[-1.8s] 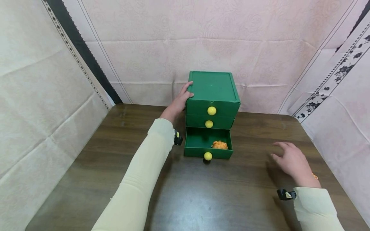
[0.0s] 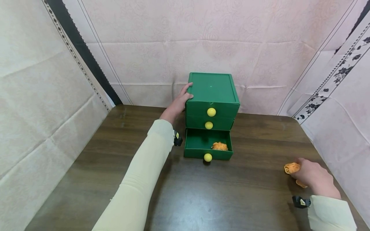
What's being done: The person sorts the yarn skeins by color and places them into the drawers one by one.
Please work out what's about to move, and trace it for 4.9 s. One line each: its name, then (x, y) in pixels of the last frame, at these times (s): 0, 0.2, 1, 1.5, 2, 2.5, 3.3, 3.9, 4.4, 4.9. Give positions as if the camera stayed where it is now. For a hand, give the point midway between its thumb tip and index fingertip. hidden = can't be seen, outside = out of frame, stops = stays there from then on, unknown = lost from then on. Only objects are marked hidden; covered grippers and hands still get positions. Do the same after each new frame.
orange yarn skein: hidden (293, 170) (279, 160) (268, 152) (258, 145) (250, 141) (240, 138) (233, 137) (225, 137) (219, 139)

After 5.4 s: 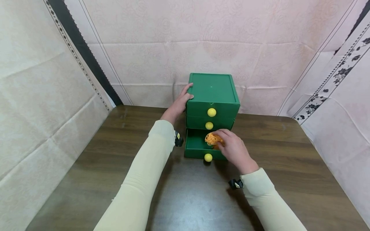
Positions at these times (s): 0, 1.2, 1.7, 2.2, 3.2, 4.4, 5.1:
orange yarn skein: (214, 139) (202, 142) (196, 142) (194, 137) stops
right hand: (214, 139) (203, 142) (201, 143) (204, 144) (204, 159) (204, 160) (203, 155)

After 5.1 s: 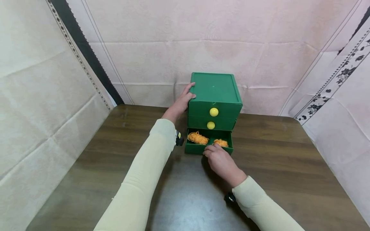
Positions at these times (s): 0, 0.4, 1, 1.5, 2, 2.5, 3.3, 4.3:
green drawer with yellow knob: (209, 144) (209, 142) (209, 139) (209, 137) (209, 136) stops
right hand: (204, 155) (205, 152) (206, 147) (205, 143) (205, 140) (205, 138) (205, 137) (215, 134)

